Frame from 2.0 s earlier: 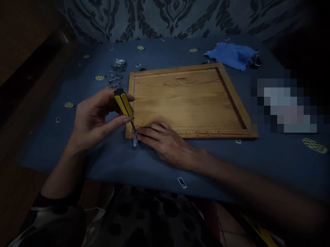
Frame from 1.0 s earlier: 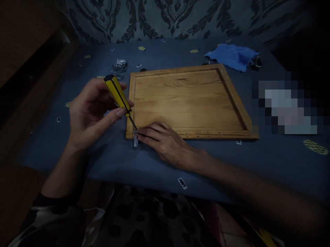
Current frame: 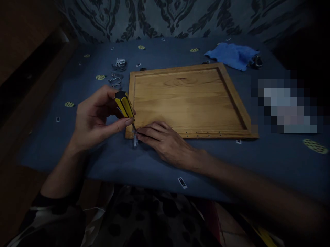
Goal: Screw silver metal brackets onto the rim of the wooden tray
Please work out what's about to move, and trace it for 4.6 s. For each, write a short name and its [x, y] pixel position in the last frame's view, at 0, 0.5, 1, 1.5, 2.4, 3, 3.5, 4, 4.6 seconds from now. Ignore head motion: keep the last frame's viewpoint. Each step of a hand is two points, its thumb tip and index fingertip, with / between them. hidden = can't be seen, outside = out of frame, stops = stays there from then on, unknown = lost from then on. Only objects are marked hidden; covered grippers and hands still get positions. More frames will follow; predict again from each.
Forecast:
yellow and black screwdriver: [127, 110] [126, 118] [126, 116] [125, 112] [124, 110] [124, 107] [113, 102] [121, 110] [122, 111]
left hand: [136, 127]/[127, 103] [135, 129]/[132, 115] [136, 129]/[131, 113] [137, 129]/[127, 108] [136, 123]/[132, 109] [134, 123]/[134, 102] [126, 117]/[122, 92] [135, 126]/[130, 107] [132, 125]/[131, 108]

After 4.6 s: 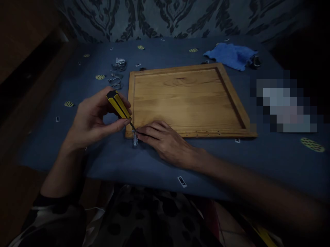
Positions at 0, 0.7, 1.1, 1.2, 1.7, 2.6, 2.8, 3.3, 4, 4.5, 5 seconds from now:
left hand: [132, 124]/[131, 107] [138, 121]/[131, 95] [136, 118]/[132, 93] [134, 117]/[129, 90] [136, 119]/[124, 96] [138, 126]/[132, 104] [139, 127]/[132, 107] [135, 121]/[135, 88] [132, 118]/[126, 92] [135, 125]/[130, 99] [134, 125]/[131, 93]

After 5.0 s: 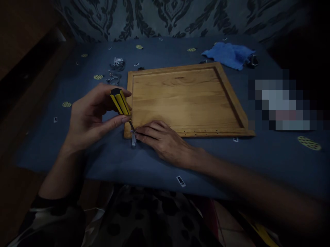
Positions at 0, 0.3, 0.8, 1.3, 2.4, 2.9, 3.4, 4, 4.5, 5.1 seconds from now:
yellow and black screwdriver: [123, 108] [123, 107] [118, 105] [121, 107] [126, 109] [123, 108] [112, 101] [120, 106] [123, 109] [121, 112]
left hand: [132, 125]/[128, 93] [130, 123]/[130, 90] [128, 120]/[120, 89] [132, 126]/[121, 95] [133, 124]/[133, 103] [134, 123]/[129, 96] [125, 114]/[115, 82] [132, 119]/[121, 96] [137, 127]/[126, 102] [135, 128]/[128, 107]

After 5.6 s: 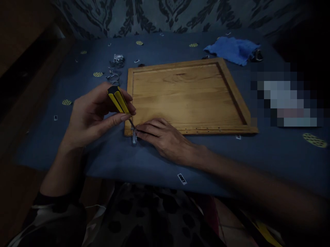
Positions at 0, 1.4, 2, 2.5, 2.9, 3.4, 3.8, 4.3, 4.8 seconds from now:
yellow and black screwdriver: [122, 106] [117, 102] [119, 104] [121, 106] [122, 106] [122, 105] [115, 99] [120, 102] [122, 103]
left hand: [132, 120]/[135, 97] [126, 111]/[117, 88] [131, 114]/[121, 94] [132, 120]/[130, 97] [136, 123]/[133, 98] [133, 121]/[134, 93] [126, 113]/[119, 84] [131, 116]/[122, 90] [133, 118]/[127, 93]

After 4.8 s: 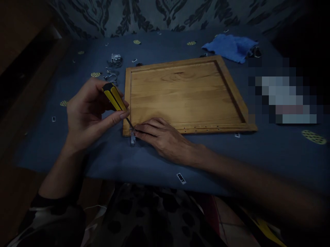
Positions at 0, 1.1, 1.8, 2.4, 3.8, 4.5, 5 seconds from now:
yellow and black screwdriver: [118, 103] [119, 105] [120, 104] [108, 97] [118, 108] [119, 106] [119, 103]
left hand: [130, 118]/[123, 92] [131, 120]/[130, 100] [130, 122]/[127, 93] [124, 114]/[115, 87] [134, 128]/[124, 105] [135, 122]/[129, 101] [132, 117]/[129, 87]

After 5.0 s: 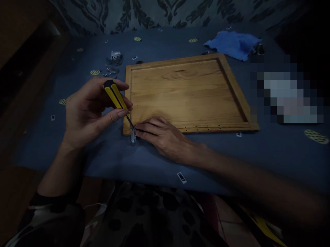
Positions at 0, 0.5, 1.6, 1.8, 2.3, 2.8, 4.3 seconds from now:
left hand: [132, 115]/[130, 84] [129, 117]/[117, 89] [130, 119]/[130, 93] [131, 121]/[133, 97] [131, 120]/[130, 101] [124, 111]/[124, 87] [133, 122]/[128, 102]

